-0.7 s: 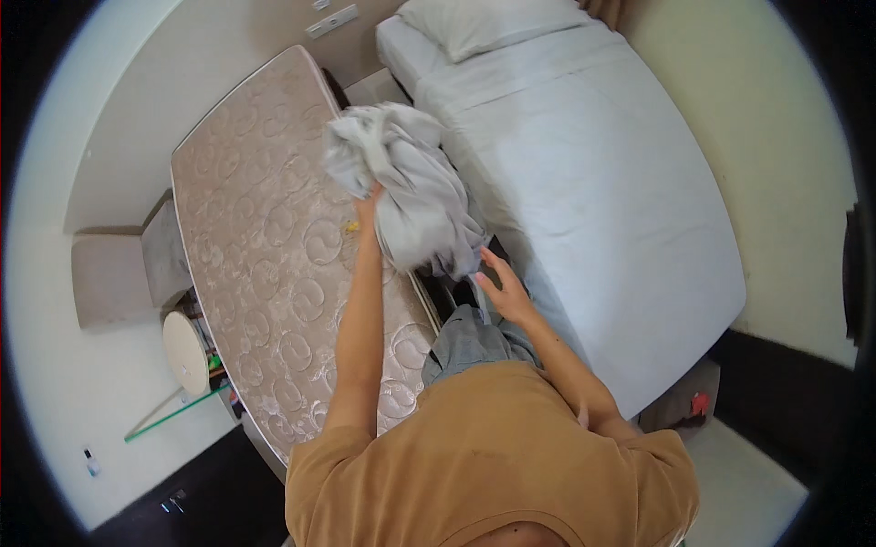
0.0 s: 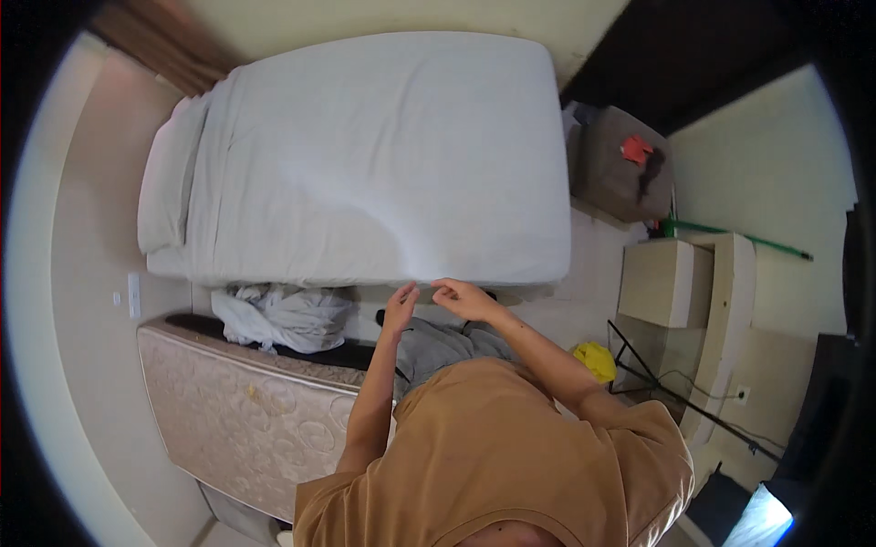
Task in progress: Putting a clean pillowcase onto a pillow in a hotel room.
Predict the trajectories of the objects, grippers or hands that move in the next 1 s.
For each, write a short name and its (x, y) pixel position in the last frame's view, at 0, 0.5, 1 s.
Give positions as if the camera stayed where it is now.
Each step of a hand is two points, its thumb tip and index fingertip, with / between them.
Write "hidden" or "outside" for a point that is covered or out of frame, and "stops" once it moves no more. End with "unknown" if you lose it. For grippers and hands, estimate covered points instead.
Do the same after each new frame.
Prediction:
left hand: (415, 291)/(413, 284) (497, 257)/(496, 249) (540, 243)/(527, 226)
right hand: (437, 298)/(434, 284) (555, 243)/(558, 233) (639, 202)/(642, 199)

